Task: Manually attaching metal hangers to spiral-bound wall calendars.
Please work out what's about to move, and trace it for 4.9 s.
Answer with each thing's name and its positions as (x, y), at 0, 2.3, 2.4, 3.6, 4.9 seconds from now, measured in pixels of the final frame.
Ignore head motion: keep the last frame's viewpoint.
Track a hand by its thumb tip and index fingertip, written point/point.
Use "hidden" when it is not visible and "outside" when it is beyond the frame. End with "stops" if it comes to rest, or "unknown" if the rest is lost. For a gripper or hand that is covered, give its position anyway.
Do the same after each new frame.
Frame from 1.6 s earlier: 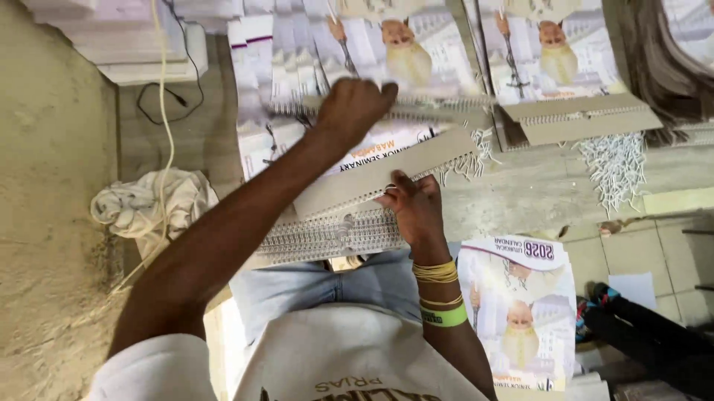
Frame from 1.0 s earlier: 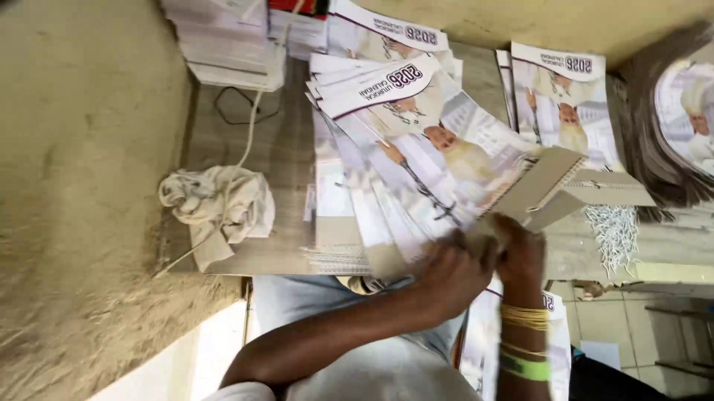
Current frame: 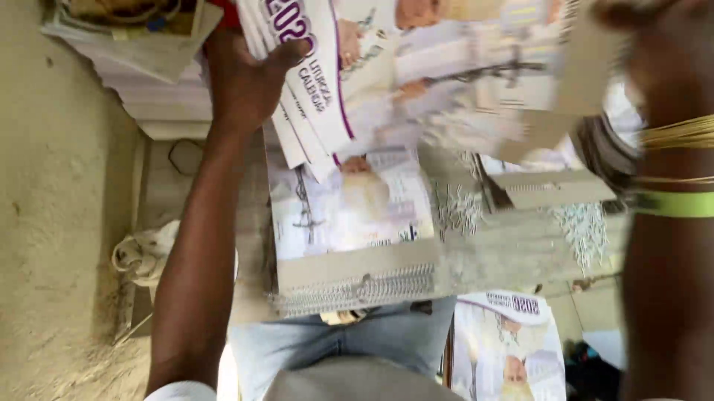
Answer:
bunch of spiral-bound calendars: (435, 67) (544, 133) (548, 136) (508, 155) (508, 155)
left hand: (305, 49)/(289, 41) (353, 223)/(357, 207) (353, 246)/(358, 222) (347, 281)/(345, 264) (321, 256)/(325, 257)
right hand: (571, 11)/outside (558, 189)/(570, 163) (585, 174)/(586, 170) (520, 236)/(518, 234) (374, 259)/(368, 262)

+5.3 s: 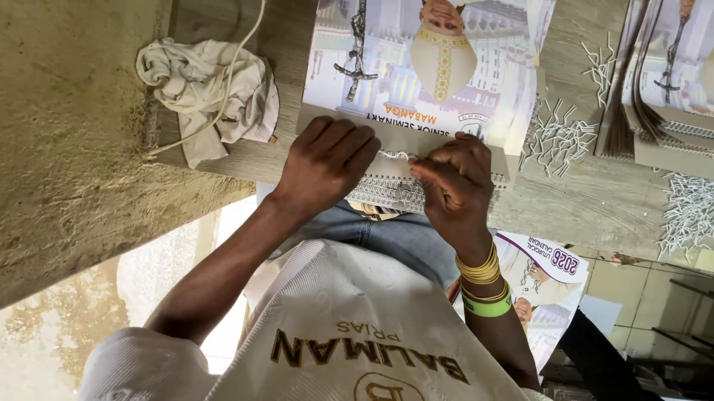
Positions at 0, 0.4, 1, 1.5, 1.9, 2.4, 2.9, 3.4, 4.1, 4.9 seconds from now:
spiral-bound wall calendar: (422, 65) (429, 61) (428, 59) (428, 59) (426, 51) (430, 56) (403, 28) (393, 31) (447, 43) (458, 63)
white wire hanger: (396, 155) (424, 171) (439, 164) (445, 154) (447, 151) hidden hidden hidden (457, 159) (448, 155)
left hand: (372, 137)/(373, 141) (411, 152)/(407, 162) (428, 156)/(423, 159) (426, 137)/(430, 141) (434, 138)/(431, 145) (427, 138)/(432, 145) (451, 147)/(468, 152) (425, 123)/(430, 139) (441, 146)/(437, 145) (401, 134)/(402, 144)
right hand: (415, 161)/(410, 162) (431, 158)/(434, 159) (449, 155)/(442, 164) (453, 147)/(444, 151) (447, 144)/(450, 149) (456, 140)/(454, 152) (459, 145)/(463, 159) (459, 137)/(464, 135) (451, 155)/(461, 155) (464, 161)/(476, 162)

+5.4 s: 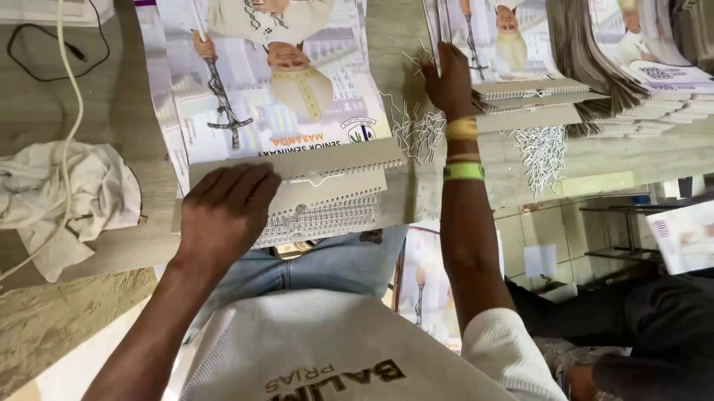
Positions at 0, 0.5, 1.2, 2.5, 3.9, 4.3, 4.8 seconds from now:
spiral-bound wall calendar: (284, 78) (272, 88) (280, 65) stops
spiral-bound wall calendar: hidden hidden (275, 138) (252, 135) (258, 137) (257, 131) (252, 135)
white wire hanger: hidden hidden hidden (298, 187) (279, 180) (309, 176) (312, 172)
left hand: (259, 176)/(274, 183) (279, 208)/(284, 203) (279, 172)/(283, 166) (241, 190)/(248, 192) (233, 171)/(238, 180) (278, 176)/(284, 183) (267, 173)/(285, 177)
right hand: (422, 62)/(433, 52) (395, 103)/(402, 95) (429, 85)/(429, 84) (314, 181)/(309, 186) (290, 187)/(299, 174) (304, 172)/(304, 173) (300, 167)/(303, 172)

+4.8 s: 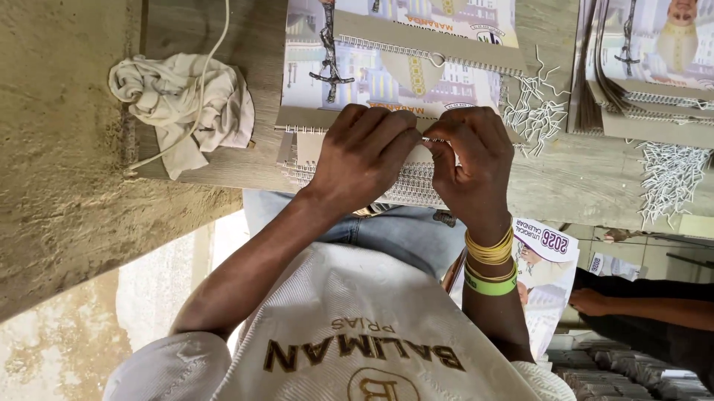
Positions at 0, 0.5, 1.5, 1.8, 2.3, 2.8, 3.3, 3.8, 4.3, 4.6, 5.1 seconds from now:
spiral-bound wall calendar: (390, 87) (390, 85) (424, 88) (431, 92) (447, 26) stops
spiral-bound wall calendar: hidden hidden hidden hidden (413, 98) (413, 98) (398, 95) (405, 90) (411, 91) (413, 87) (417, 84)
white wire hanger: (425, 139) (426, 115) (429, 61) stops
white wire hanger: hidden hidden hidden hidden (510, 153) (487, 141) (508, 136) (523, 144) (502, 143) (515, 136) (479, 133)
left hand: (399, 129)/(412, 138) (440, 144)/(431, 142) (426, 146)/(423, 147) (432, 151)/(432, 153) (399, 109)/(401, 108) (382, 166)/(390, 131) (369, 138)/(375, 118) (387, 115)/(373, 116) (395, 129)/(384, 138) (407, 109)/(396, 116) (399, 126)/(400, 128)
right hand: (427, 131)/(428, 137) (431, 136)/(438, 140) (527, 157)/(529, 158) (538, 156)/(538, 153) (523, 160)/(519, 160) (510, 154)/(508, 146) (518, 147)/(512, 147) (534, 149)/(526, 151) (513, 136)/(508, 142) (532, 129)/(530, 135) (507, 121)/(506, 129)

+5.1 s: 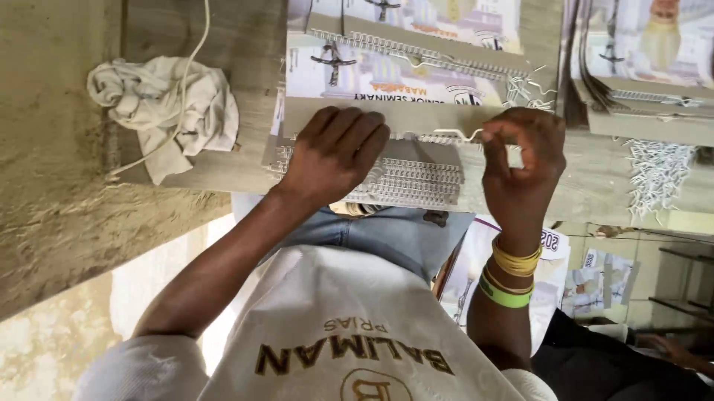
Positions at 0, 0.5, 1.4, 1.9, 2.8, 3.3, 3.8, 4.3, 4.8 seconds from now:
spiral-bound wall calendar: (396, 87) (391, 93) (377, 88) (385, 84) (371, 86) (371, 86) (393, 90) (408, 92) (464, 5)
white wire hanger: (461, 135) (424, 141) (394, 137) (405, 149) (410, 138) (421, 137) (437, 60) stops
left hand: (379, 129)/(382, 131) (379, 130)/(374, 139) (357, 121)/(359, 129) (385, 127)/(385, 141) (392, 123)/(389, 133) (416, 129)/(394, 138) (360, 134)/(363, 139) (394, 145)/(394, 146) (384, 53)/(378, 67)
right hand: (488, 123)/(487, 130) (453, 136)/(446, 141) (419, 136)/(409, 142) (416, 138)/(418, 141) (412, 132)/(408, 137) (414, 133)/(416, 134) (443, 159)/(459, 146) (532, 151)/(534, 156) (536, 149)/(539, 156)

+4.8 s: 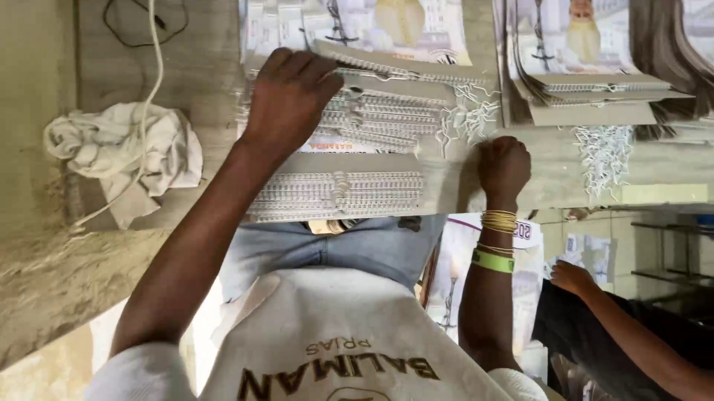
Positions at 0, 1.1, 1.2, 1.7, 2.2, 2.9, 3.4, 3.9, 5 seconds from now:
spiral-bound wall calendar: (390, 31) (373, 43) (373, 43) (382, 23) outside (385, 48) (603, 15) (569, 45) hidden
left hand: (327, 81)/(324, 94) (299, 180)/(301, 181) (315, 169)/(309, 173) (344, 49)/(357, 50) (319, 20)/(347, 26) (420, 128)/(456, 103) (340, 185)/(354, 184) (295, 121)/(338, 81) unknown
right hand: (487, 148)/(492, 153) (502, 153)/(499, 151) (502, 154)/(498, 151) (488, 154)/(513, 143) (419, 75)/(400, 63) (462, 70)/(462, 75) (651, 81)/(688, 82) (640, 110)/(626, 107) (345, 110)/(329, 83)

